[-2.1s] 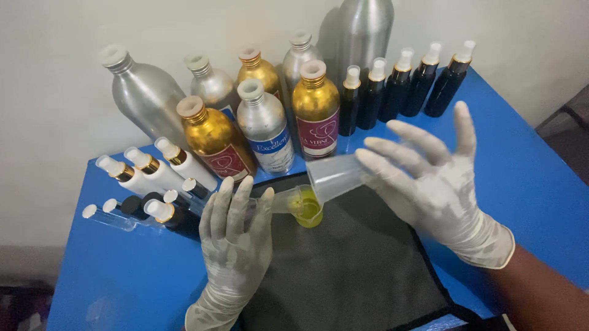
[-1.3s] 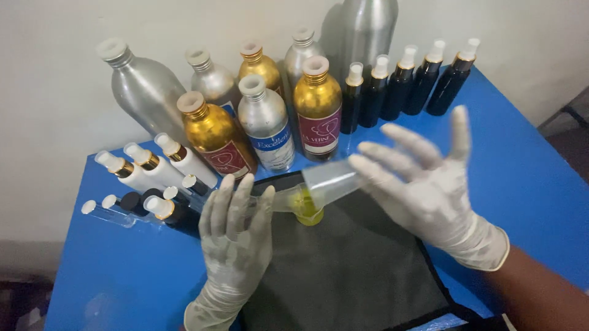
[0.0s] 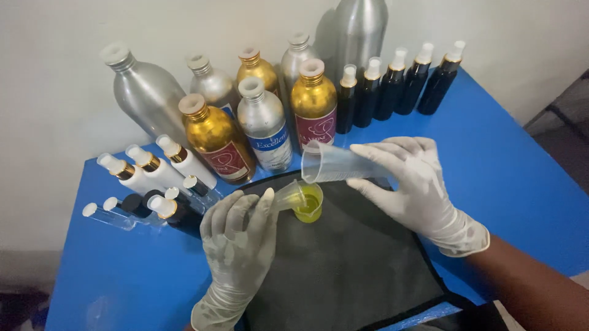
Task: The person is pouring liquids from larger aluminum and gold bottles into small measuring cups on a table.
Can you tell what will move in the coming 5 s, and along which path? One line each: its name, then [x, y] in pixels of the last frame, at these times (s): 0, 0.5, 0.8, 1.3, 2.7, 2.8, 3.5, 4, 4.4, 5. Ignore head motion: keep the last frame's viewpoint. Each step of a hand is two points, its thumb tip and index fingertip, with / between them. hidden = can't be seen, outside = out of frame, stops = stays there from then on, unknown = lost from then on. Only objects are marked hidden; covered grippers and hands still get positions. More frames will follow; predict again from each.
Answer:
large clear conical measuring cup: [342, 164] [435, 105] [449, 120] [450, 126] stops
small clear conical measuring cup: [286, 198] [267, 191] [263, 196] [263, 197] [309, 237] [341, 202] [408, 146] stops
left hand: [275, 211]/[269, 195] [268, 212]/[250, 192] [271, 214]/[252, 195] [272, 215]/[255, 196] [301, 259]/[286, 221] [299, 255]/[283, 215] [293, 242]/[283, 210] [291, 241]/[280, 211] [266, 242]/[249, 218] [179, 206]/[158, 200]
right hand: [354, 184]/[357, 148] [420, 138]/[434, 105] [437, 142]/[452, 118] [439, 145]/[457, 120] [298, 260]/[280, 213] [340, 218]/[330, 165] [399, 141]/[413, 110] [382, 155]/[397, 126] [334, 195]/[340, 176] [339, 194]/[347, 175]

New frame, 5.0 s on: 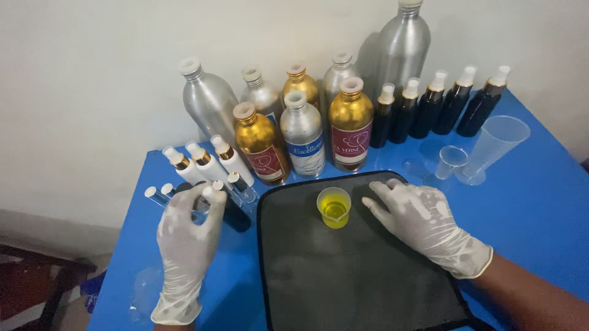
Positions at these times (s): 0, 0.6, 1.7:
black spray bottle with white nozzle: [232, 212] [283, 214] [273, 213]
left hand: [224, 195]/[208, 188] [281, 197]/[268, 187] [293, 215]/[281, 200]
right hand: [367, 203]/[376, 186] [371, 198]/[379, 182] [258, 203]/[281, 184]

